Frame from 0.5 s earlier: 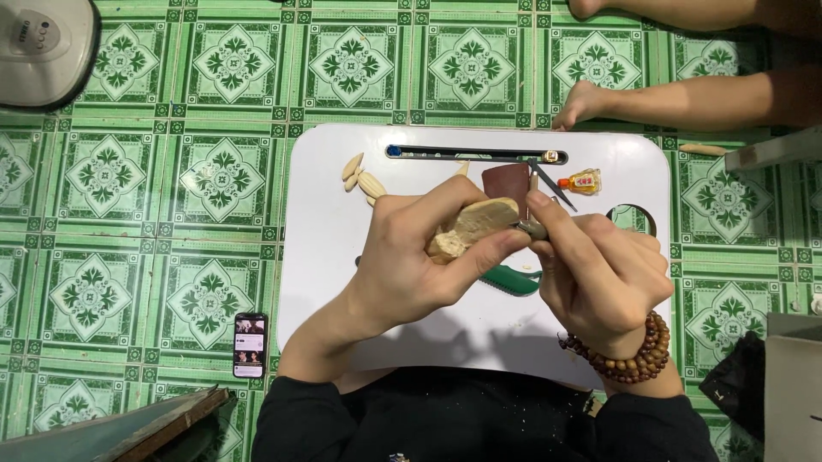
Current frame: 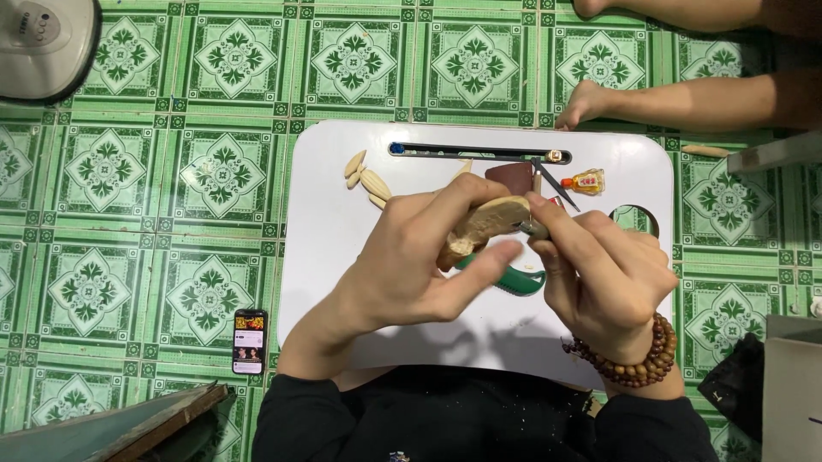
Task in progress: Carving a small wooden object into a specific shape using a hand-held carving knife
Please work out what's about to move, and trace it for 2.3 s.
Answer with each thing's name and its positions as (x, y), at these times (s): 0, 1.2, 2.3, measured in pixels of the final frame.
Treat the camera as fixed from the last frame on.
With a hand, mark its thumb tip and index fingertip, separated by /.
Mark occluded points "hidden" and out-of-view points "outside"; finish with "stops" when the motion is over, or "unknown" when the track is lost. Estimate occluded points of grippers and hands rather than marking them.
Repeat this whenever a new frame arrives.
pale carved wooden piece: (489, 223) (489, 231) (472, 212)
small carving knife: (537, 230) (558, 211) (542, 227)
left hand: (516, 249)/(507, 206) (534, 252)/(504, 217) (508, 244)/(504, 167)
right hand: (544, 239)/(539, 197) (565, 225)/(564, 187) (559, 239)/(560, 210)

